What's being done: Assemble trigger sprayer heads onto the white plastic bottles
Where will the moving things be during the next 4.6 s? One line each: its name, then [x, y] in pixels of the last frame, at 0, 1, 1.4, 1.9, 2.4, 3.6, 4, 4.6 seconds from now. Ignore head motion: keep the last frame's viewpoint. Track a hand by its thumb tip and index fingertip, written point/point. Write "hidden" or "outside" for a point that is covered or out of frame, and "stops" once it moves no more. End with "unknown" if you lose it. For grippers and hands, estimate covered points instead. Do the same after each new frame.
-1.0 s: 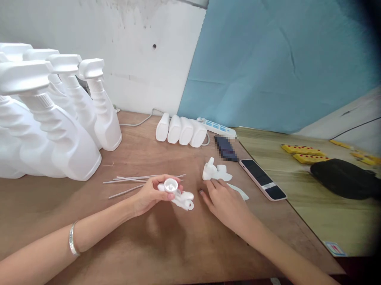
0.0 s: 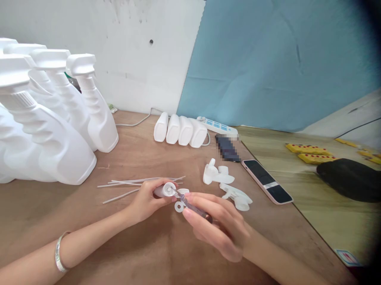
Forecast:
clear-handled screwdriver: [192, 207] [191, 194] [190, 197] [196, 191] [200, 188] [202, 187] [201, 195] [194, 195]
white trigger sprayer head: [170, 192] [172, 194] [173, 195] [176, 199] stops
white ring gasket: [169, 189] [172, 193] [171, 194] [174, 198] stops
left hand: [177, 198]/[177, 190] [178, 202]/[178, 193] [177, 201]/[178, 192] [176, 204]/[182, 196] [177, 204]/[178, 194] [175, 207]/[181, 198] [177, 207]/[181, 197] [175, 204]/[178, 193]
right hand: [189, 211]/[186, 216] [203, 194]/[201, 196] [198, 203]/[191, 207] [206, 193]/[207, 190] [204, 192]/[204, 191] [208, 189]/[212, 189] [211, 203]/[210, 208] [208, 202]/[203, 203]

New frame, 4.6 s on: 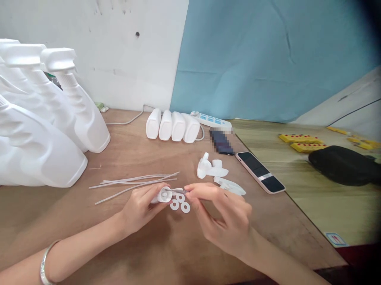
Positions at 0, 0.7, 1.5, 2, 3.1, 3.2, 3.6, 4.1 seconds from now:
clear-handled screwdriver: [185, 190] [195, 180] [197, 184] [214, 183] [215, 221] [213, 217] [216, 229] hidden
white trigger sprayer head: [167, 195] [167, 193] [174, 195] [171, 174] [204, 164] stops
left hand: [167, 200]/[170, 189] [169, 199]/[172, 189] [171, 197]/[183, 192] [181, 195]/[189, 189] [207, 170]/[201, 161] unknown
right hand: [197, 196]/[191, 197] [198, 178]/[207, 178] [200, 177]/[205, 170] [218, 177]/[229, 165] [205, 197]/[202, 192] [207, 193]/[203, 186] [197, 187]/[191, 179] [174, 187]/[173, 172]

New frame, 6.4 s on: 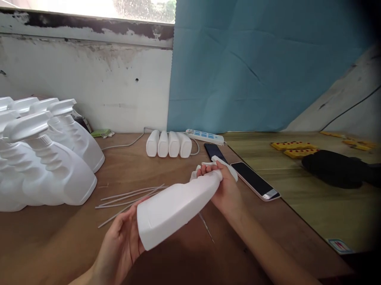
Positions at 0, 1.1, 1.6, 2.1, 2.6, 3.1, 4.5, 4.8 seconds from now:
white plastic bottle: [174, 210] [108, 183] [132, 151] [142, 141] stops
white trigger sprayer head: [223, 168] [250, 166] [236, 172] [233, 174] [230, 174] [214, 165] [32, 262] [78, 258]
thin white dip tube: hidden [187, 181] [180, 193] [178, 200] [176, 202] [226, 235] [125, 230] [111, 204]
left hand: [143, 215]/[147, 198] [93, 194]/[104, 186] [127, 148]/[125, 147] [145, 155]/[143, 137] [150, 152]/[141, 132] [144, 147]/[123, 133] [64, 256]/[61, 261] [88, 280]/[96, 249]
right hand: [214, 162]/[217, 168] [260, 161]/[246, 167] [245, 165]/[230, 174] [242, 166]/[227, 177] [239, 167]/[223, 176] [220, 177]/[206, 182] [127, 231]/[143, 227] [113, 210]/[126, 204]

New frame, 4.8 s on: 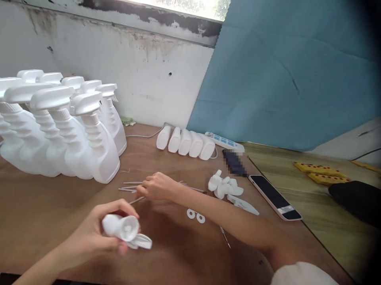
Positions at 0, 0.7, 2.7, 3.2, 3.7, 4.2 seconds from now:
clear-handled screwdriver: [224, 236] [211, 201] [196, 211] [211, 179] [206, 179] [213, 187]
white trigger sprayer head: [126, 230] [176, 202] [184, 193] [184, 193] [189, 200] [185, 195]
white ring gasket: [129, 229] [169, 200] [178, 197] [177, 196] [182, 205] hidden
left hand: [130, 251]/[131, 226] [183, 206]/[182, 201] [186, 198]/[185, 192] [188, 198]/[186, 193] [191, 204]/[195, 196] [181, 193]/[191, 188]
right hand: [138, 195]/[148, 191] [218, 208]/[216, 203] [196, 207]/[202, 210] [203, 178]/[215, 177] [200, 176]/[209, 175] [203, 182]/[201, 188]

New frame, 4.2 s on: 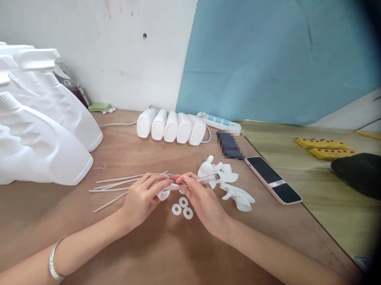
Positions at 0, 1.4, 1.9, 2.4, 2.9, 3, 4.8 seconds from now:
clear-handled screwdriver: [195, 182] [207, 208] [212, 214] [194, 188] [203, 204] [205, 208] [205, 208]
white trigger sprayer head: [165, 192] [181, 158] [202, 165] stops
white plastic bottle: [52, 152] [52, 152] [52, 152] [52, 152] [52, 152] [52, 152] [145, 182]
white trigger sprayer head: [6, 71] [6, 71] [6, 71] [6, 71] [6, 71] [6, 71] [245, 176]
left hand: [161, 190]/[172, 183] [184, 155]/[178, 159] [210, 169]/[204, 159] [169, 191]/[178, 176] [160, 201]/[168, 187] [159, 201]/[169, 185] [127, 167]/[134, 159]
right hand: [184, 176]/[181, 184] [200, 190]/[191, 207] [204, 197]/[192, 215] [197, 193]/[190, 191] [172, 183]/[180, 167] [121, 165]/[134, 146] [231, 168]/[222, 173]

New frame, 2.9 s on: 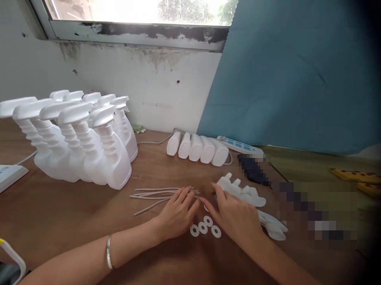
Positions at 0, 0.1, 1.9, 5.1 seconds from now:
white plastic bottle: [115, 161] [115, 161] [181, 194] [163, 140]
white trigger sprayer head: [102, 117] [102, 117] [277, 198] [278, 201]
left hand: [192, 214]/[198, 201] [190, 213]/[199, 200] [171, 178]/[171, 173] [161, 141]/[157, 137]
right hand: [203, 197]/[210, 184] [170, 175]/[177, 162] [261, 188]/[253, 191] [270, 212]/[258, 203]

